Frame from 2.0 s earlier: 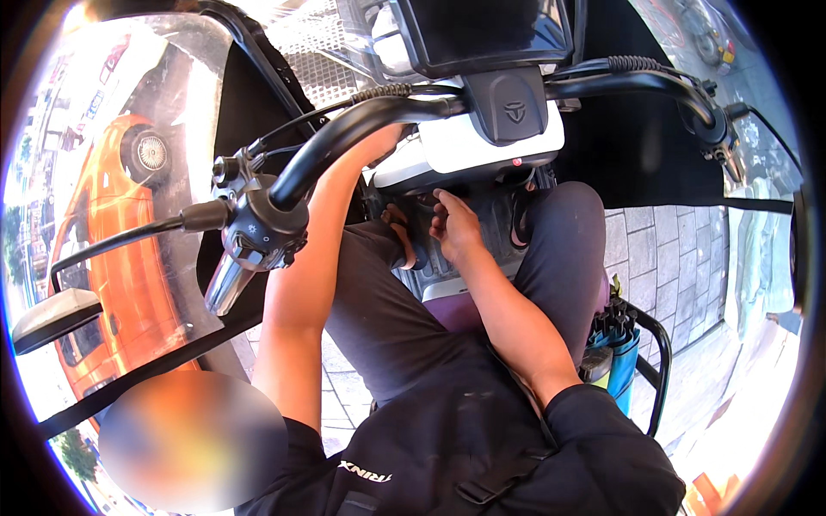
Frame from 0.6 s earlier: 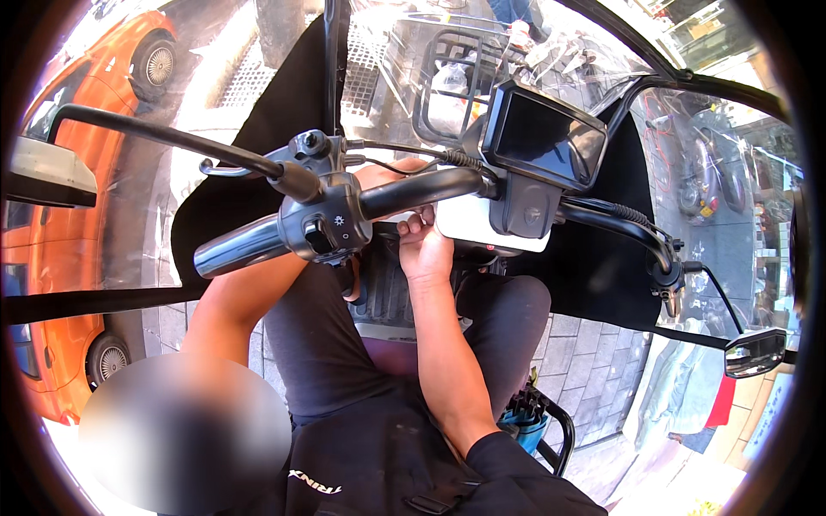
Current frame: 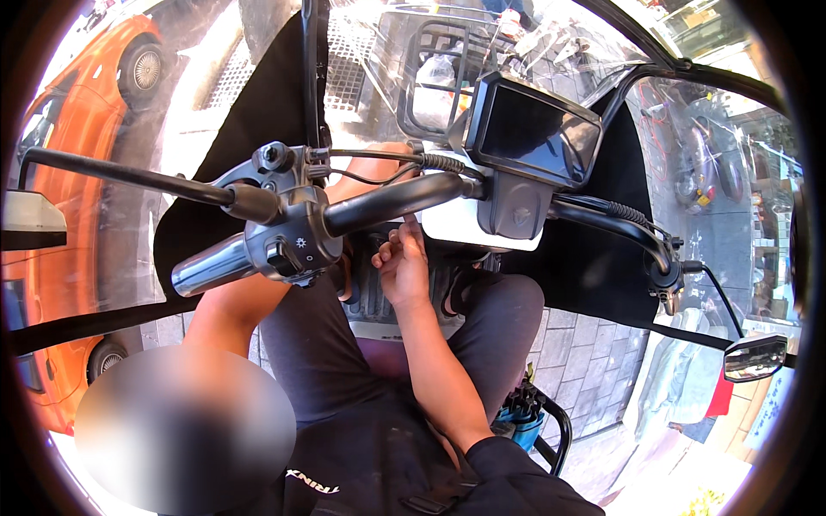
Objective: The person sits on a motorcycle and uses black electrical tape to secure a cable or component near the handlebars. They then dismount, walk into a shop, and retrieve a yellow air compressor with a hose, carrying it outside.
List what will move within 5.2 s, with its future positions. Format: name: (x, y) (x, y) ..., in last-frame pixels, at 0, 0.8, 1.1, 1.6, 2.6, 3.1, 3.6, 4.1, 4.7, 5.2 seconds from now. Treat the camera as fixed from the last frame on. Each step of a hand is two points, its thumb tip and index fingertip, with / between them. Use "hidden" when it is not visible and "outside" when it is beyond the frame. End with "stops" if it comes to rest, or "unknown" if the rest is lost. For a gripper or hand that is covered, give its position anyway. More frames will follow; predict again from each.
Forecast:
black electrical tape roll: hidden hidden (398, 216) (343, 241) (444, 307) (465, 319) (496, 337) (538, 351) (539, 361) (574, 381)
right hand: (408, 225)/(404, 213) (425, 187)/(410, 183) (414, 200)/(407, 199) (348, 238)/(341, 227) (452, 302)/(448, 290) (472, 316)/(467, 305) (508, 334)/(505, 322) (547, 345)/(547, 334) (544, 358)/(543, 348) (581, 377)/(583, 365)

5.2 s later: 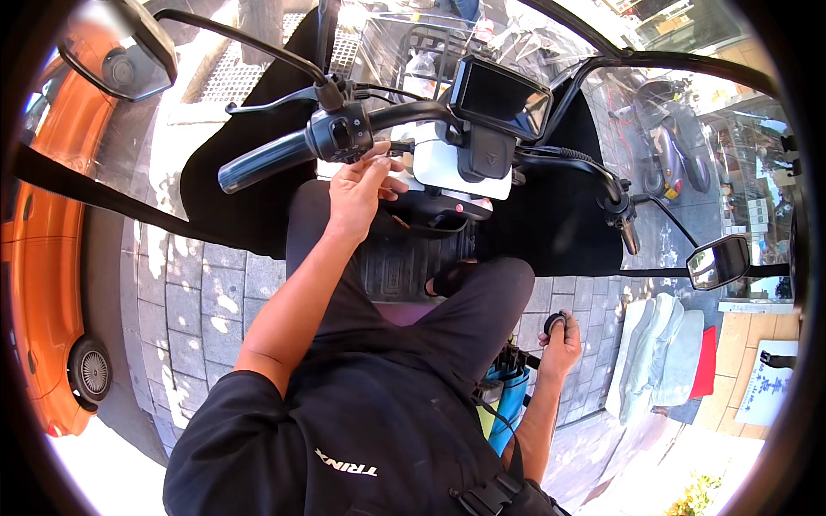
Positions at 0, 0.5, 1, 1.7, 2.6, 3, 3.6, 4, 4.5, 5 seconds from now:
black electrical tape roll: (554, 325) (567, 348) (571, 368) hidden (548, 425) (544, 420) (532, 419) (590, 390) (633, 361) (659, 341)
left hand: (379, 160)/(382, 147) (375, 168)/(379, 166) (396, 216)/(402, 219) (618, 310)/(627, 310) (646, 256)/(655, 230) (639, 251)/(647, 222) (620, 246)/(629, 219) (619, 234)/(633, 215) (622, 234)/(625, 211) (554, 210)/(540, 210)
right hand: (559, 320)/(560, 310) (571, 344)/(572, 338) (575, 369)/(576, 363) (547, 345)/(544, 344) (552, 423)/(552, 422) (547, 424)/(549, 421) (534, 423)/(535, 420) (523, 422)/(521, 421) (542, 405)/(538, 401) (661, 339)/(659, 337)

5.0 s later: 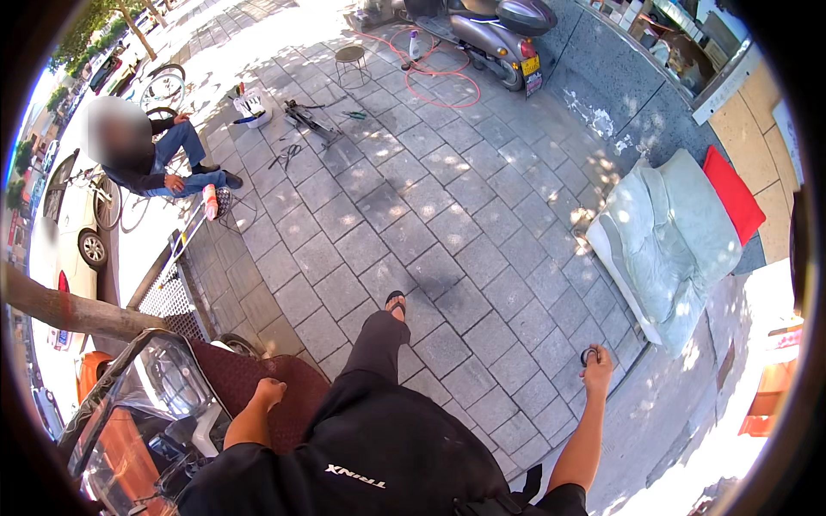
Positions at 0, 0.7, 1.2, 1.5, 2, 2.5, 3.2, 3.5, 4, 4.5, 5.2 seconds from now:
black electrical tape roll: (589, 356) (483, 144) (423, 67) (398, 49) (366, 27) (342, 13) (336, 3) outside outside outside outside
left hand: (289, 388)/(285, 393) (338, 178)/(333, 181) (344, 206)/(342, 214) (304, 129)/(302, 136) (282, 98)/(283, 104) (284, 67)/(286, 72) (261, 26)/(260, 29) (272, 21)/(271, 25) (281, 7)/(281, 9) outside outside
right hand: (590, 354)/(588, 347) (482, 227)/(485, 234) (424, 65)/(422, 67) (418, 74)/(421, 80) (392, 59)/(397, 63) (341, 12)/(345, 14) (342, 32)/(348, 35) outside outside outside outside

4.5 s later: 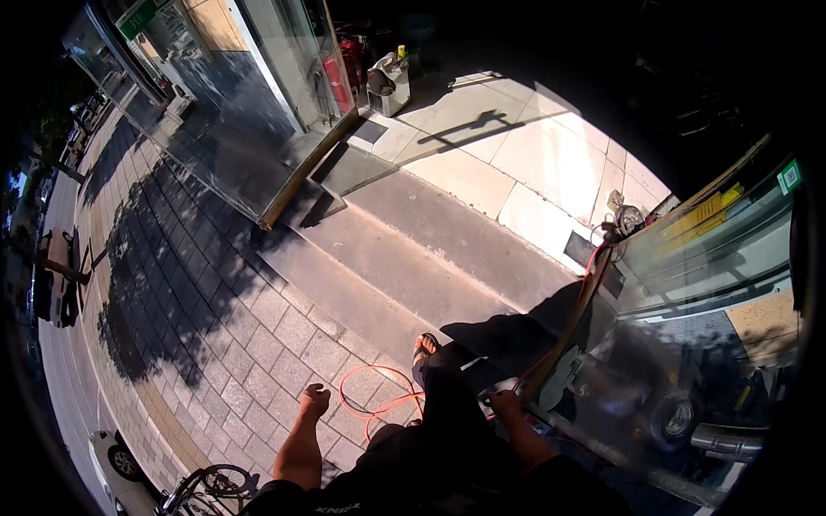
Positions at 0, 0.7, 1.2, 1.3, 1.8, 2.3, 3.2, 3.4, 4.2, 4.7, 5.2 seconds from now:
black electrical tape roll: (489, 401) (491, 252) (478, 133) (464, 107) hidden hidden hidden hidden hidden hidden hidden
left hand: (323, 394)/(316, 389) (315, 328)/(312, 333) (286, 182)/(285, 191) (286, 182)/(284, 192) (310, 113)/(302, 130) (335, 137)/(332, 158) (514, 166)/(520, 177) (501, 155)/(507, 164) (518, 96)/(519, 99) (505, 39)/(503, 39) (551, 76)/(560, 87)
right hand: (484, 396)/(491, 400) (491, 252)/(493, 260) (477, 126)/(482, 130) (463, 102)/(466, 106) (425, 22)/(430, 28) (469, 65)/(476, 66) (347, 70)/(352, 73) (357, 82)/(360, 83) (324, 148)/(325, 154) (359, 101)/(357, 96) (361, 87)/(357, 77)

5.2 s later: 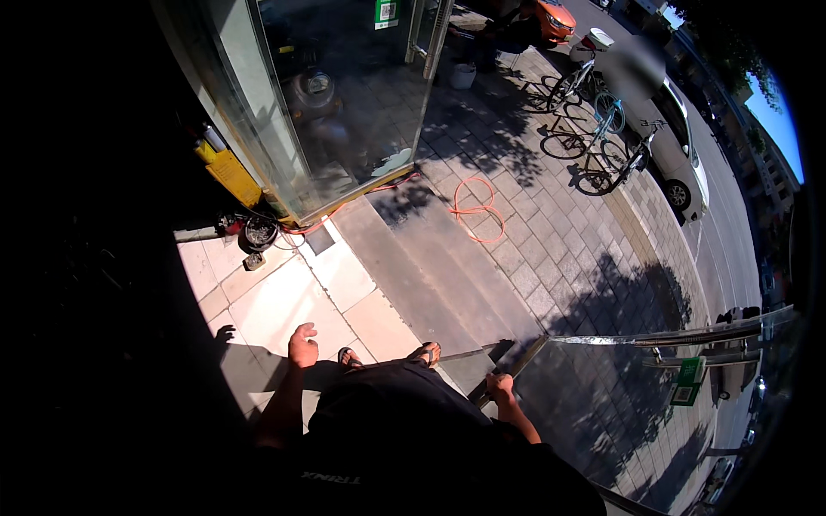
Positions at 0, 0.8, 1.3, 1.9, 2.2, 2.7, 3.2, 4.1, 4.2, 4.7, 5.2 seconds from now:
left hand: (309, 343)/(309, 328) (264, 365)/(257, 360) (310, 429)/(307, 427) (171, 371)/(175, 371) (177, 357)/(180, 359) (151, 320)/(152, 320) (119, 201)/(121, 202) (125, 159)/(128, 163) (124, 164)/(126, 168) (115, 179)/(117, 183) (121, 142)/(122, 145)
right hand: (485, 376)/(486, 387) (440, 329)/(443, 336) (370, 247)/(376, 256) (284, 270)/(290, 272) (247, 252)/(254, 253) (189, 190)/(195, 190) (193, 210)/(197, 214) (154, 136)/(159, 139) (156, 139)/(161, 143) (159, 141)/(165, 145) (147, 151)/(150, 155)

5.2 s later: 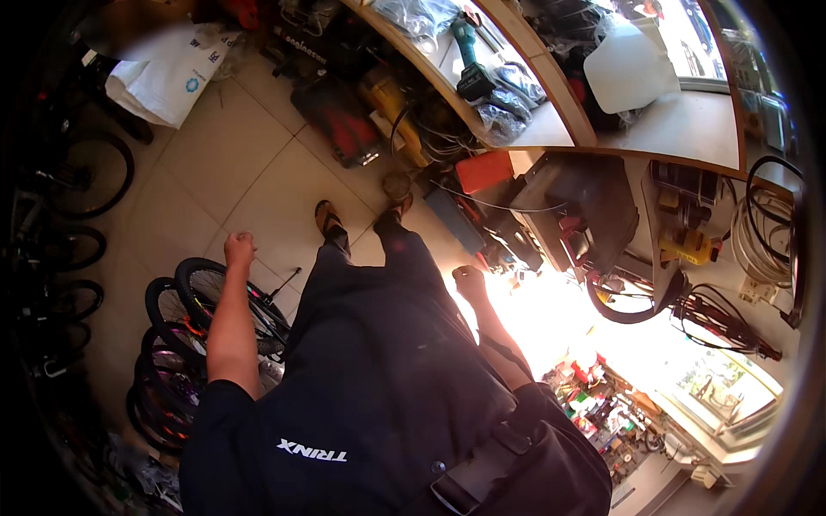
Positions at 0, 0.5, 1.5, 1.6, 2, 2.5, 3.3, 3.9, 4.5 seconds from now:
yellow welding electrode holder: hidden hidden hidden hidden hidden (419, 81) (417, 70) (417, 110) (448, 176)
metal ground clamp: hidden hidden hidden hidden hidden (415, 135) (417, 137) (418, 139) (437, 233)
left hand: (250, 234)/(250, 233) (289, 187)/(290, 187) (389, 125)/(390, 121) (387, 118)/(388, 110) (407, 100)/(401, 90) (404, 91)/(408, 102) (385, 94)/(390, 99) (389, 97)/(389, 99) (422, 112)/(407, 104)
right hand: (457, 270)/(457, 271) (445, 216)/(453, 215) (473, 175)/(496, 180) (464, 162)/(482, 161) (449, 110)/(463, 101) (424, 141)/(421, 128) (419, 89)/(430, 82) (420, 138)/(433, 129) (432, 213)/(438, 207)

